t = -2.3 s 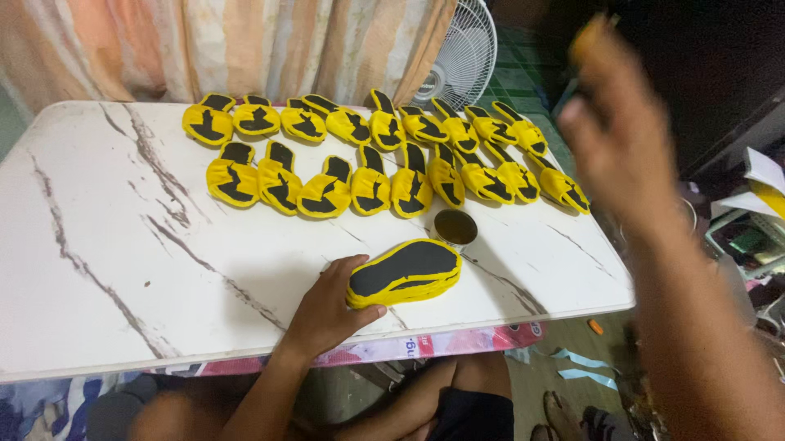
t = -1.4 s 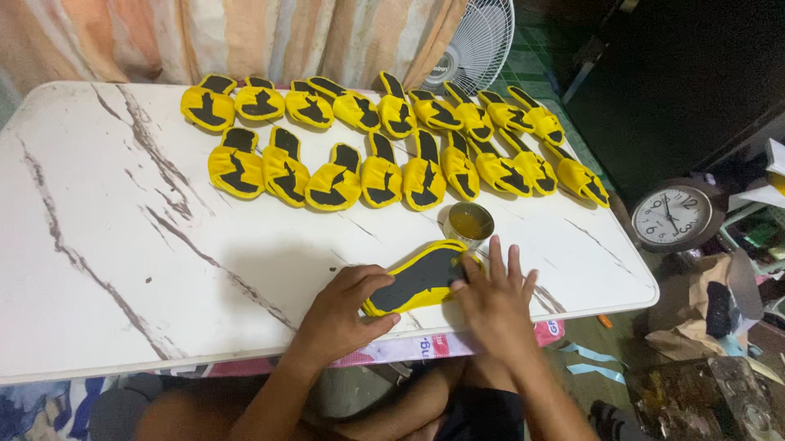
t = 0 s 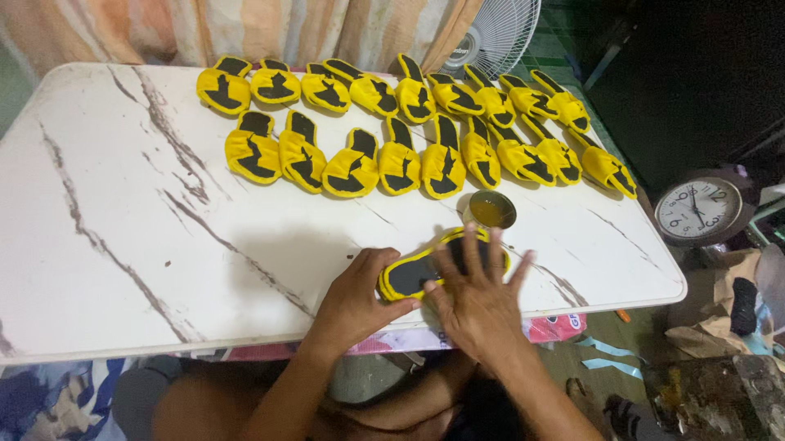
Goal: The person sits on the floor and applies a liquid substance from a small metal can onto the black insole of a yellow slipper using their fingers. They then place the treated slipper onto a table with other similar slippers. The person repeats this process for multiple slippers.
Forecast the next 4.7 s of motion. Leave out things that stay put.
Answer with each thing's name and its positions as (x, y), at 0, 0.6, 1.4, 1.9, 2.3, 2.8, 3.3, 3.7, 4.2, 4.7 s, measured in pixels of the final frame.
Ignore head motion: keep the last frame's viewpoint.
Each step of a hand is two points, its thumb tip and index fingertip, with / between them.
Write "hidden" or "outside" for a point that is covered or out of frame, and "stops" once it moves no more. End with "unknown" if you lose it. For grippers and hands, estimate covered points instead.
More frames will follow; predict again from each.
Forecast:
black insole with yellow trim: (439, 265) (433, 266) (439, 269) (440, 271) (439, 265) (411, 263) (411, 265) (410, 267) (411, 268) (436, 262)
left hand: (416, 307)/(396, 257) (413, 307)/(393, 249) (356, 272)/(357, 240) (372, 274)/(373, 243) (405, 305)/(395, 254) (378, 301)/(368, 252) (377, 302)/(367, 253) (380, 306)/(370, 256) (380, 306)/(369, 257) (412, 300)/(401, 253)
right hand: (430, 288)/(437, 252) (438, 280)/(440, 249) (397, 310)/(391, 281) (423, 305)/(401, 302) (506, 290)/(509, 241) (461, 278)/(454, 239) (490, 305)/(478, 271) (456, 302)/(469, 260) (443, 300)/(466, 257) (480, 273)/(489, 245)

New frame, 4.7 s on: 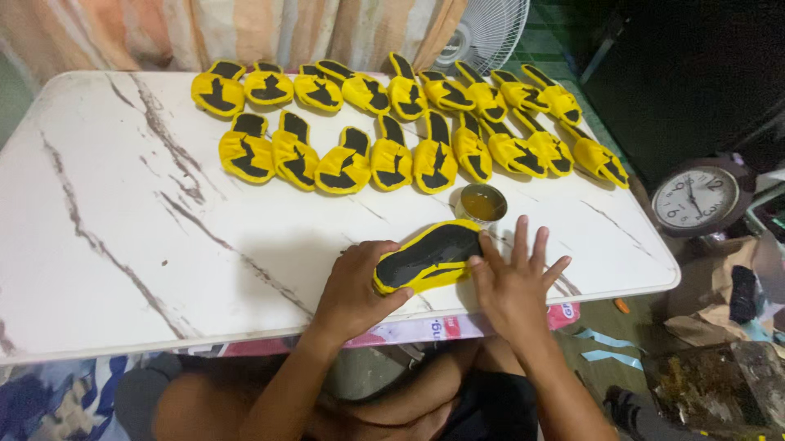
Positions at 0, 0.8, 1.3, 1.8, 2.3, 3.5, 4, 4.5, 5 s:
black insole with yellow trim: (428, 255) (431, 251) (431, 249) (428, 249) (432, 250) (444, 250) (239, 209) outside outside
left hand: (406, 293)/(393, 248) (418, 297)/(401, 246) (390, 261)/(398, 257) (380, 253)/(398, 255) (388, 259)/(397, 258) (413, 293)/(402, 251) (265, 267)/(221, 234) (63, 189)/outside (52, 137)/outside
right hand: (473, 264)/(481, 236) (463, 255)/(463, 229) (420, 308)/(415, 281) (414, 301)/(408, 275) (436, 289)/(434, 266) (474, 284)/(457, 270) (309, 262)/(301, 224) (100, 178)/(90, 133) (100, 120)/(91, 73)

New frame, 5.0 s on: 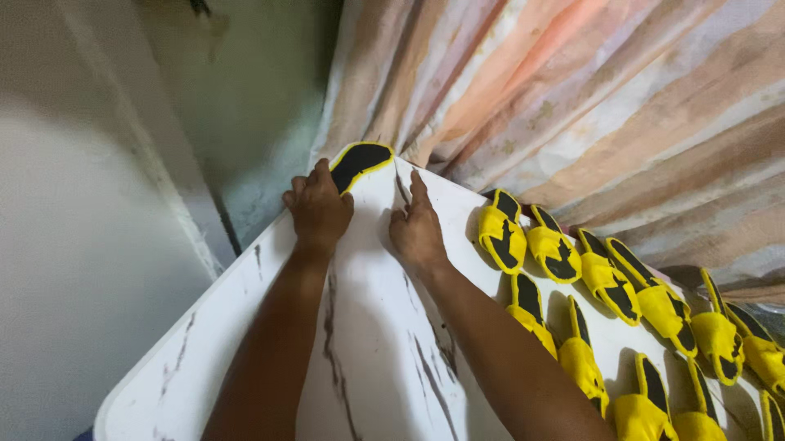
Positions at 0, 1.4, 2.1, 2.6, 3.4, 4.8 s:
black insole with yellow trim: (357, 165) (406, 207) stops
left hand: (346, 197)/(324, 162) outside outside outside outside outside
right hand: (400, 212)/(419, 171) outside outside outside outside outside

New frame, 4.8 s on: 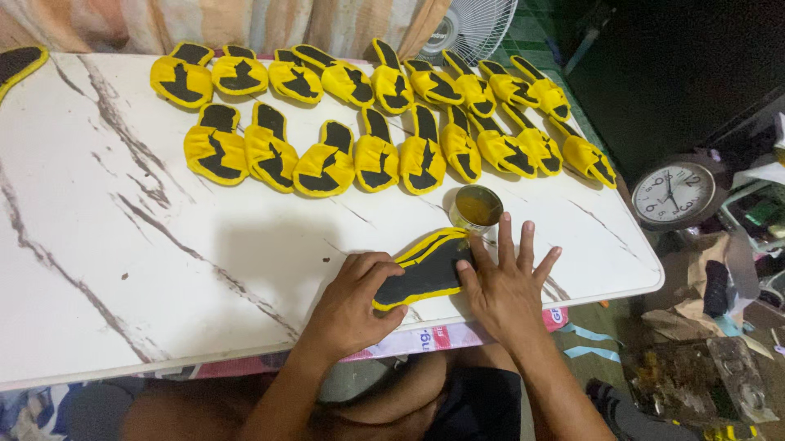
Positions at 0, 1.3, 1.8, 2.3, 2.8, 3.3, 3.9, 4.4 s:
black insole with yellow trim: (426, 274) (438, 268) (438, 261) (436, 260) (433, 261) (436, 264) (404, 259) (399, 266)
left hand: (403, 310)/(398, 273) (403, 307)/(392, 257) (400, 300)/(386, 250) (380, 294)/(375, 242) (355, 292)/(359, 240) (392, 299)/(383, 244) (373, 291)/(367, 246) (365, 298)/(359, 252)
right hand: (462, 267)/(473, 240) (453, 274)/(450, 245) (409, 294)/(414, 259) (395, 296)/(405, 256) (387, 307)/(378, 271) (461, 307)/(422, 287) (466, 282)/(473, 233) (461, 274)/(459, 246)

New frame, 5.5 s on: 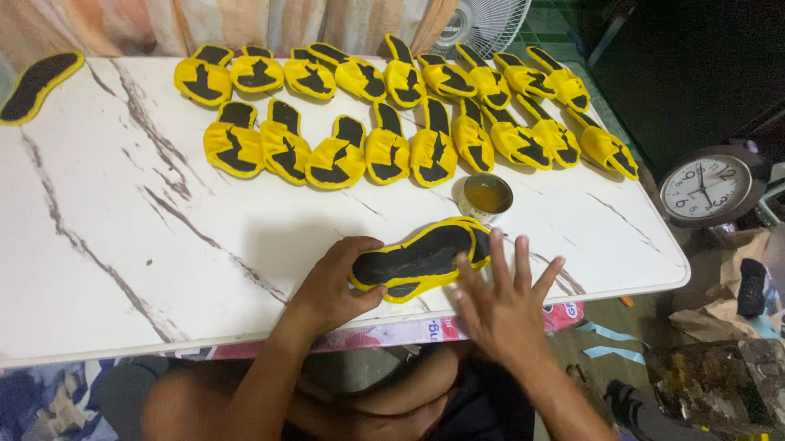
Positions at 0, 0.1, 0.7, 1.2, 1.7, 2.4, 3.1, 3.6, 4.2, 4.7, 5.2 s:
black insole with yellow trim: (413, 257) (412, 257) (423, 244) (432, 244) (441, 241) (437, 242) (434, 244) (434, 244) (432, 248) (437, 248) (426, 253)
left hand: (381, 292)/(376, 245) (381, 291)/(376, 245) (408, 283)/(391, 243) (423, 284)/(406, 246) (402, 270)/(407, 263) (396, 263)/(406, 265) (389, 256)/(403, 259) (383, 254)/(399, 251) (418, 293)/(405, 236) (426, 296)/(406, 238) (402, 294)/(387, 236)
right hand: (451, 293)/(457, 256) (447, 307)/(445, 277) (452, 264)/(462, 225) (463, 262)/(463, 235) (441, 304)/(434, 279) (436, 297)/(431, 266) (423, 310)/(420, 288) (403, 306)/(394, 283) (444, 285)/(438, 258) (435, 274)/(428, 251) (498, 266)/(484, 238)

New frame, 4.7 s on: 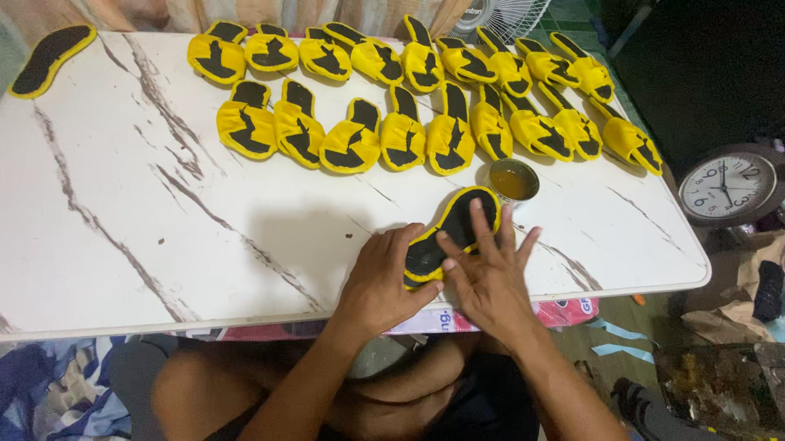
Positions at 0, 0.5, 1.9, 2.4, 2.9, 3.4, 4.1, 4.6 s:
black insole with yellow trim: (451, 236) (440, 240) (372, 215) (143, 163) (92, 106) (107, 63) (105, 53) (105, 53)
left hand: (437, 285)/(419, 226) (412, 282)/(400, 222) (349, 266)/(319, 216) (146, 218)/(81, 186) (97, 143)/(48, 112) (115, 101)/(69, 75) (93, 63)/(91, 71) (380, 206)/(378, 200)
right hand: (447, 264)/(439, 240) (511, 257)/(498, 229) (403, 237)/(392, 203) (182, 202)/(170, 147) (123, 129)/(111, 75) (141, 80)/(123, 27) (145, 81)/(153, 6) (419, 221)/(450, 150)

